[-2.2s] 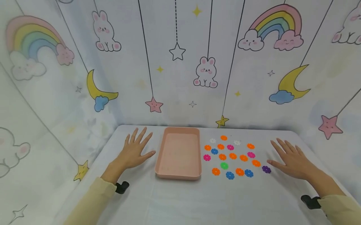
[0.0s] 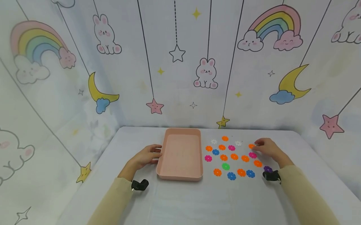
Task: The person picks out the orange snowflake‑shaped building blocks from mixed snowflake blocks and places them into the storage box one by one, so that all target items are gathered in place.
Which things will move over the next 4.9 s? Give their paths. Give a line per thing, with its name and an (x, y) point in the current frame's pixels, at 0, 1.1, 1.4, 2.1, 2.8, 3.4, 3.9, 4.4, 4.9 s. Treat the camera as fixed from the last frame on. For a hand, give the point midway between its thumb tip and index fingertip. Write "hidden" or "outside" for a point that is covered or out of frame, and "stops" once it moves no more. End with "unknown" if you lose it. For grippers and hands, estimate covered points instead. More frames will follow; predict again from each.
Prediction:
orange snowflake block: (252, 146) (253, 147) (249, 146) (234, 147) (216, 151) (200, 155) (186, 159) (172, 163) (167, 167)
right hand: (257, 147) (258, 148) (254, 146) (237, 147) (219, 151) (204, 155) (189, 159) (175, 163) (170, 166)

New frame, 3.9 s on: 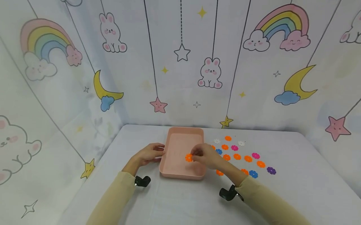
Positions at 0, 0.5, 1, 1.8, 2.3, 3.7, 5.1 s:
orange snowflake block: (189, 158) (175, 161) (170, 165) stops
right hand: (193, 158) (178, 161) (173, 165) (175, 164) (186, 160) (255, 157) (265, 164)

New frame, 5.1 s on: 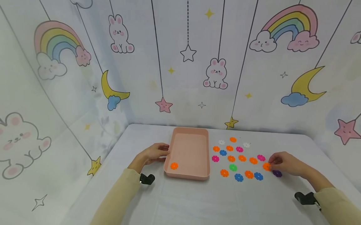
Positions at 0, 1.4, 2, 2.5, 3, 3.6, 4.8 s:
orange snowflake block: (267, 167) (246, 154) (225, 151) (207, 153) (190, 160) (184, 165) (184, 167)
right hand: (271, 166) (250, 154) (229, 152) (210, 153) (193, 160) (186, 165) (197, 161)

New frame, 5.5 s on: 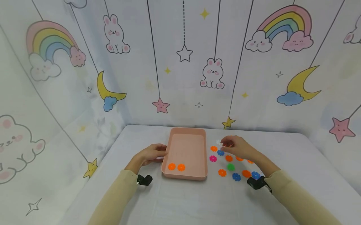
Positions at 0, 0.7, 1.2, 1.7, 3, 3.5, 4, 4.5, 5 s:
orange snowflake block: (230, 139) (230, 139) (230, 139) (230, 139) (226, 141) (218, 145) (207, 149) (193, 157) (189, 162)
right hand: (223, 148) (233, 137) (233, 139) (233, 140) (228, 141) (221, 144) (209, 148) (194, 157) (190, 161)

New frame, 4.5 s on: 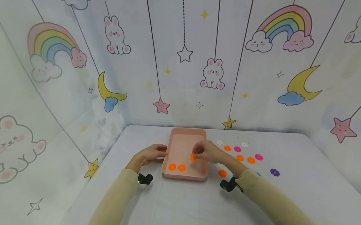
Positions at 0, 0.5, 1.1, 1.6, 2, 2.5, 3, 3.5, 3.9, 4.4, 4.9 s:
right hand: (195, 157) (191, 162) (191, 164) (196, 161) (210, 158) (239, 155) (255, 158) (255, 161) (255, 162) (256, 161) (248, 160)

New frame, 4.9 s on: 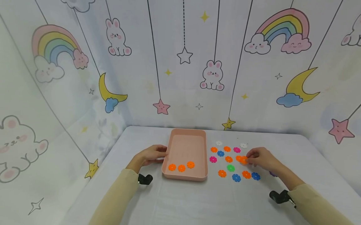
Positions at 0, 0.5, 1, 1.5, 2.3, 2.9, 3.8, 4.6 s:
orange snowflake block: (244, 161) (223, 155) (201, 152) (188, 154) (182, 157) stops
right hand: (247, 160) (226, 155) (204, 152) (191, 154) (185, 156) (186, 157) (219, 145) (230, 148)

